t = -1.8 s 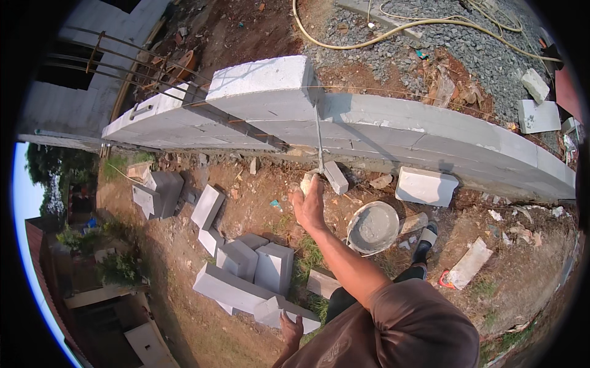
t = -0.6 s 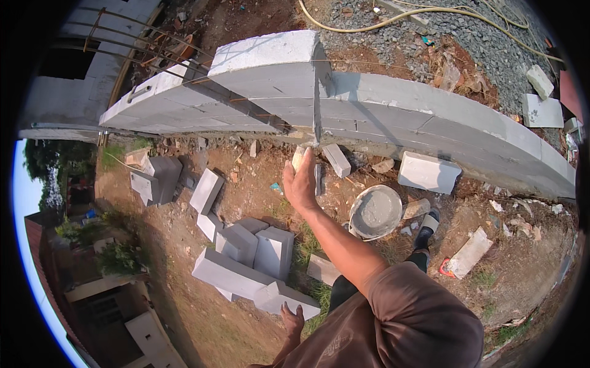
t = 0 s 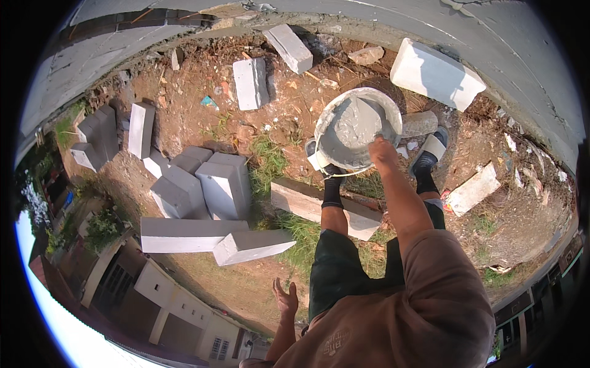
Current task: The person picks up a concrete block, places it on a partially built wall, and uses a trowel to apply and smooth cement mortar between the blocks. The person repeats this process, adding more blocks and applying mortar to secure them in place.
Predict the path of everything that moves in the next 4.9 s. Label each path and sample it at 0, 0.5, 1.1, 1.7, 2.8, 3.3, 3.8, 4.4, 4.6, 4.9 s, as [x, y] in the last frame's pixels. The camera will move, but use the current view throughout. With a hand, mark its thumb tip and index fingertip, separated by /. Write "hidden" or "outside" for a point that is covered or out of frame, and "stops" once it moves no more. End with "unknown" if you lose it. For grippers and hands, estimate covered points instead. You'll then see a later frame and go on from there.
steel trowel with wooden handle: [362, 127] [376, 143] hidden hidden hidden hidden hidden [410, 119] [366, 130] [357, 137]
left hand: [293, 285]/[277, 278] [281, 279]/[263, 271] [256, 289]/[239, 284] [248, 280]/[230, 273] [253, 283]/[238, 276] [273, 278]/[259, 272] [267, 279]/[254, 273] [276, 278]/[263, 271] [294, 284]/[282, 278] [288, 295]/[276, 290]
right hand: [369, 145]/[377, 146] [390, 182]/[391, 169] [90, 126]/[125, 43] unknown

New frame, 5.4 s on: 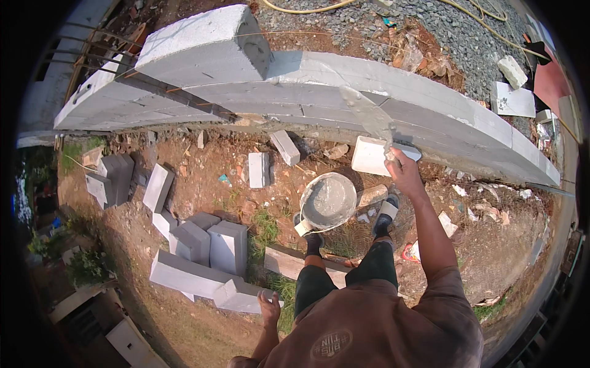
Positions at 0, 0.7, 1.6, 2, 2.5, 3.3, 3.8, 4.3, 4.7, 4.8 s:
steel trowel with wooden handle: [376, 122] [383, 132] [331, 213] [401, 154] [447, 109] [382, 98] [447, 133] [447, 133] [457, 116] [462, 113]
left hand: [275, 296]/[264, 292] [266, 293]/[255, 289] [276, 315]/[266, 311] [288, 312]/[277, 311] [332, 308]/[319, 308] [309, 301]/[300, 302] [312, 299]/[303, 299] [318, 300]/[308, 299] [333, 295]/[321, 296] [336, 293]/[324, 294]
right hand: [386, 165]/[391, 151] [382, 169]/[394, 156] [344, 226]/[347, 221] [432, 184]/[427, 175] [473, 139]/[475, 125] [397, 101]/[390, 112] [453, 152]/[455, 155] [458, 160]/[458, 159] [470, 126]/[468, 135] [473, 126]/[470, 134]

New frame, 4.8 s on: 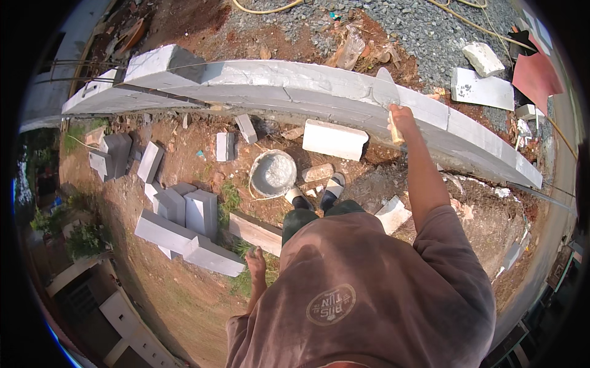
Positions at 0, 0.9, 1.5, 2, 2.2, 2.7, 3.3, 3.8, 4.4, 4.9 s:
steel trowel with wooden handle: [387, 95] [309, 163] [281, 175] stops
long light-grey concrete block: [213, 256] [213, 256] [213, 256] [213, 256] [213, 256] [213, 256] [215, 255] [253, 245] [241, 274] [230, 260]
left hand: [259, 248]/[253, 249] [292, 284]/[289, 286] [304, 311]/[304, 313] [279, 295]/[282, 296] [281, 299]/[284, 299] [290, 304]/[295, 304] [239, 264]/[246, 258] [253, 264]/[249, 253] [243, 266]/[250, 253] [233, 258]/[244, 243]
right hand: [390, 106]/[389, 114] [317, 177]/[318, 167] [308, 189]/[311, 183] [285, 182]/[297, 175] [250, 188]/[261, 179] [190, 255]/[188, 238] [183, 252]/[181, 236] [227, 266]/[209, 255] [237, 333]/[228, 318] [229, 311]/[199, 284]

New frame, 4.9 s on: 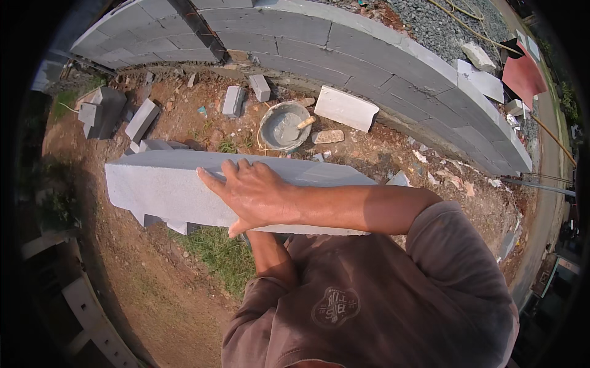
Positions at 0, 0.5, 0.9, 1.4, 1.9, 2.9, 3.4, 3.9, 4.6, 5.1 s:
long light-grey concrete block: [235, 193] [275, 98] [273, 56] outside outside outside outside outside [321, 0] [319, 3]
left hand: [243, 183]/[260, 169] [257, 124]/[265, 118] [292, 90]/[280, 88] outside outside outside/[318, 2] outside outside outside outside
right hand: [241, 234]/[207, 169] [316, 139]/[333, 73] [345, 66]/[346, 11] unknown

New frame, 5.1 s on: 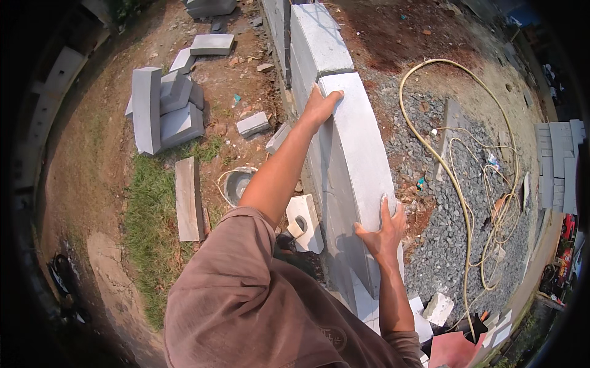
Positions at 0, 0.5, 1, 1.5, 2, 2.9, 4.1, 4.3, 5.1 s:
long light-grey concrete block: [360, 166] [357, 155] [365, 179] [357, 187] [360, 184] [361, 185] [361, 197] [364, 206] [364, 206]
left hand: [340, 93]/[318, 88] [338, 91]/[324, 84] [339, 83]/[328, 75] [340, 84]/[323, 77] [335, 84]/[324, 76] [339, 85]/[320, 77] [339, 80]/[316, 77] [290, 120]/[282, 110] [260, 159]/[256, 159]
right hand: [360, 230]/[386, 198] [355, 223]/[385, 194] [373, 297]/[384, 285] [353, 288]/[374, 286] [354, 278]/[367, 271] [354, 277]/[363, 273] [296, 305]/[310, 310] [250, 312]/[255, 318] [245, 312]/[244, 312]

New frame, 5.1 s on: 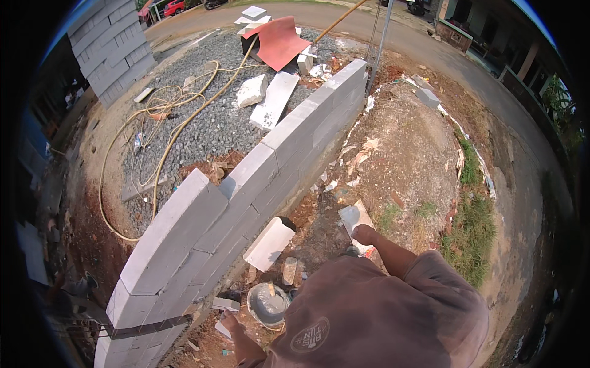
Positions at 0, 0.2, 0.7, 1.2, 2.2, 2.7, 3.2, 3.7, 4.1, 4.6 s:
left hand: [223, 308]/[229, 311] [237, 271]/[237, 273] [303, 263]/[296, 268] [368, 145]/[358, 152] [402, 56]/[391, 64] [372, 51]/[362, 60] [365, 52]/[354, 61] [369, 54]/[361, 56] [379, 42]/[377, 40] [377, 45]/[376, 45]
right hand: [353, 238]/[357, 238] [398, 257]/[400, 258] [436, 234]/[435, 233] [449, 97]/[448, 101] [441, 53]/[441, 57] [438, 81]/[439, 84] [412, 76]/[410, 77] [407, 76]/[406, 78] [390, 40]/[386, 40] [386, 40]/[380, 41]

